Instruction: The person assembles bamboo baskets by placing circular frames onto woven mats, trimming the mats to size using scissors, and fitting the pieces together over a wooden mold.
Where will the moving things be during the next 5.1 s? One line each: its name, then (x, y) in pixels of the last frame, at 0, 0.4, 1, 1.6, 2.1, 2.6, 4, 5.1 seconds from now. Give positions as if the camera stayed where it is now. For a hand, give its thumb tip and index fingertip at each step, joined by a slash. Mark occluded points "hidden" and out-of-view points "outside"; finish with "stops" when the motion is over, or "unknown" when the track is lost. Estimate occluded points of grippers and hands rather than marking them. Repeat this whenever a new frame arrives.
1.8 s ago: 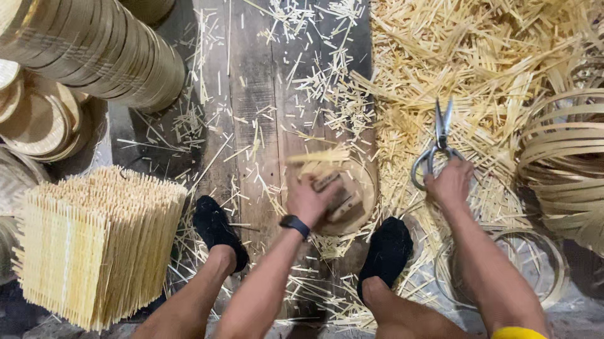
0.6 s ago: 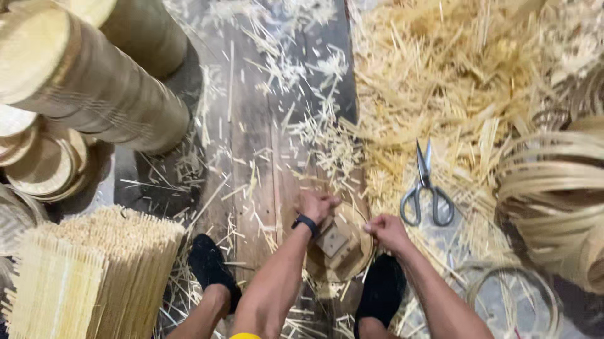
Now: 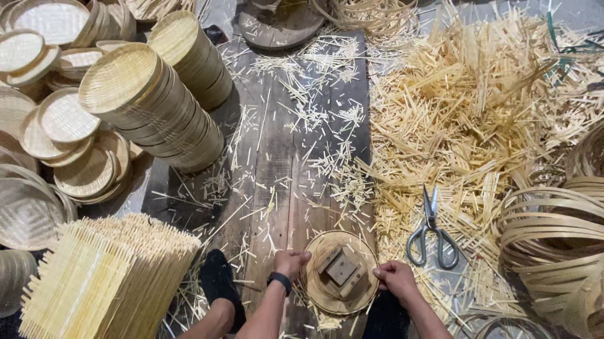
round wooden mold with handle: (341, 271) (337, 260) (337, 258) (358, 251) (389, 271) (341, 264) (316, 263) hidden
round woven bamboo basket: (341, 275) (337, 266) (336, 262) (348, 242) (309, 285) (293, 103) stops
woven bamboo mat with white center stripe: hidden hidden hidden hidden hidden hidden (238, 228) (325, 255)
left hand: (309, 254)/(306, 255) (304, 256)/(310, 259) (310, 275)/(309, 276) (328, 248)/(329, 237) (276, 273)/(278, 270) (315, 255)/(319, 255) (261, 250)/(264, 243) (288, 264)/(281, 257)
right hand: (375, 269)/(378, 271) (372, 281)/(372, 280) (365, 278)/(371, 278) (356, 262)/(361, 251) (411, 278)/(397, 272) (374, 270)/(363, 266) (384, 263)/(372, 267) (358, 266)/(366, 264)

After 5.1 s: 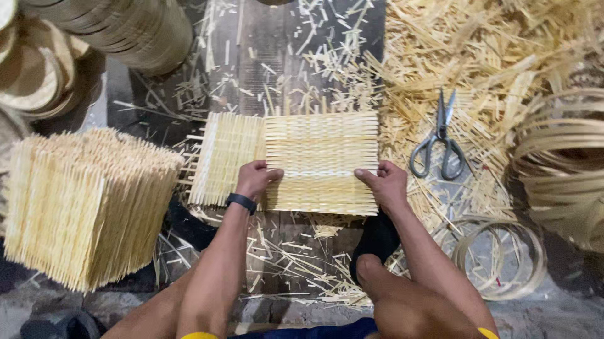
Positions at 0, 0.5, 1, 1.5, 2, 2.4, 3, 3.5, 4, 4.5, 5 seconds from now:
thin bamboo ring frame: hidden (516, 257) (520, 262) (543, 267) (424, 144) (354, 230) (316, 121) (323, 172) (321, 154) stops
left hand: (281, 172)/(273, 165) (258, 166)/(239, 156) (247, 164)/(231, 155) (249, 165)/(236, 155) (390, 163)/(398, 162) (289, 138)/(313, 167) (248, 110)/(266, 120) (268, 116)/(265, 136) (272, 137)/(271, 136) (281, 158)/(275, 153) (283, 160)/(279, 154)
right hand: (357, 173)/(365, 170) (476, 229)/(492, 230) (478, 264)/(484, 262) (488, 267)/(494, 269) (410, 231)/(426, 215) (316, 169)/(324, 161) (394, 110)/(376, 102) (379, 115)/(385, 143) (366, 142)/(372, 136) (364, 150)/(370, 145) (365, 153)/(371, 147)

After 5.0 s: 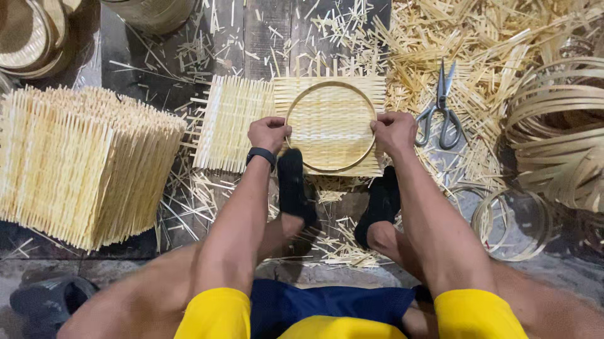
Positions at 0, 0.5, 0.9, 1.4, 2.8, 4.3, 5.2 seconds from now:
metal scissors: (441, 105) (441, 105) (441, 105) (441, 105) (441, 105) (403, 140) (399, 128)
woven bamboo mat with white center stripe: (329, 126) (329, 126) (337, 119) (345, 117) (356, 108) (350, 129) (351, 131)
thin bamboo ring frame: (330, 126) (331, 126) (339, 123) (343, 123) hidden hidden hidden
left hand: (288, 128)/(283, 122) (290, 130)/(285, 125) (311, 105)/(304, 91) (335, 83)/(334, 81) (338, 118)/(345, 94) (373, 127)/(342, 97) (373, 147)/(360, 107)
right hand: (373, 122)/(379, 117) (373, 124)/(379, 120) (332, 150)/(346, 112) (314, 170)/(319, 133) (476, 106)/(486, 118) (388, 154)/(392, 166) (411, 139)/(421, 133)

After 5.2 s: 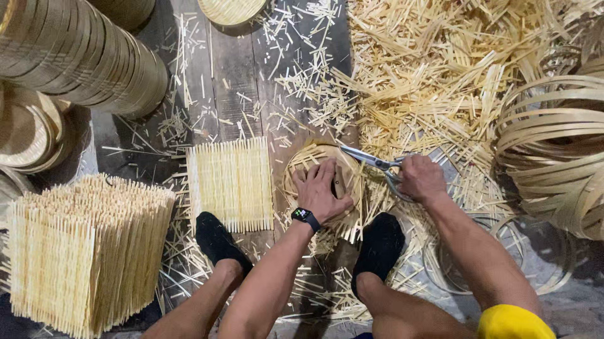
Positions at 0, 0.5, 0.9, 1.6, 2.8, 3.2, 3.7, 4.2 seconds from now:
metal scissors: (382, 166) (382, 161) (383, 159) (375, 159) (421, 152) (376, 173) (374, 169) (377, 165)
left hand: (349, 198)/(330, 156) (343, 210)/(349, 168) (349, 198)/(321, 159) (338, 205)/(319, 157) (342, 201)/(317, 158) (345, 194)/(324, 168) (337, 203)/(319, 169) (332, 209)/(315, 160)
right hand: (398, 175)/(409, 166) (390, 171)/(407, 162) (391, 167)/(409, 158) (392, 164)/(401, 158) (400, 159)/(407, 166) (382, 188)/(403, 178) (386, 179)/(400, 172) (389, 172)/(404, 167)

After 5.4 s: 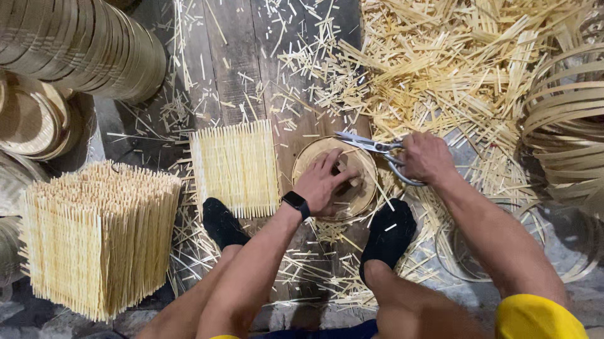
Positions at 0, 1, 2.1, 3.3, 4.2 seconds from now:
metal scissors: (382, 149) (444, 122) stops
round wooden mold with handle: (336, 177) (343, 184) (339, 166) (408, 180) (328, 156)
woven bamboo mat with white center stripe: (335, 178) (343, 188) (340, 168) (312, 129) outside
left hand: (331, 202)/(357, 169) (333, 137)/(328, 140) (321, 194)/(323, 192) (276, 146)/(280, 146) (278, 181)/(237, 165)
right hand: (397, 159)/(413, 152) (373, 169)/(378, 171) (366, 189)/(370, 195) (430, 196)/(432, 166) (361, 180)/(360, 169)

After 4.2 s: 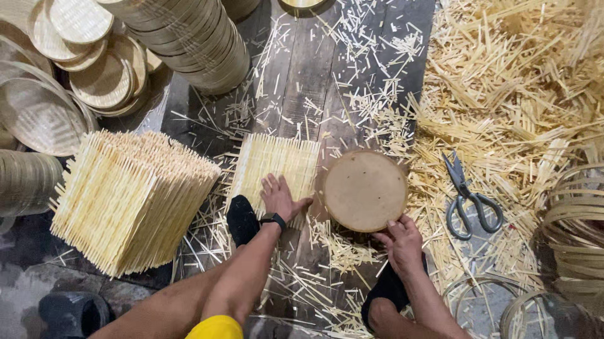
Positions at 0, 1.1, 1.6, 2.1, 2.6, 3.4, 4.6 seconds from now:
square woven bamboo mat: (275, 177) (360, 186) (370, 184) (371, 174) stops
thin bamboo ring frame: hidden hidden hidden outside outside outside (436, 230)
left hand: (310, 199)/(277, 174) (321, 187)/(312, 173) (321, 183)/(318, 178) (298, 162)/(289, 154) (319, 154)/(313, 144) (493, 286)/(485, 256) (408, 224)/(413, 211)
right hand: (392, 221)/(391, 211) (395, 202)/(400, 197) (429, 214)/(438, 208) (515, 331)/(522, 334) outside outside (447, 239)/(452, 226)

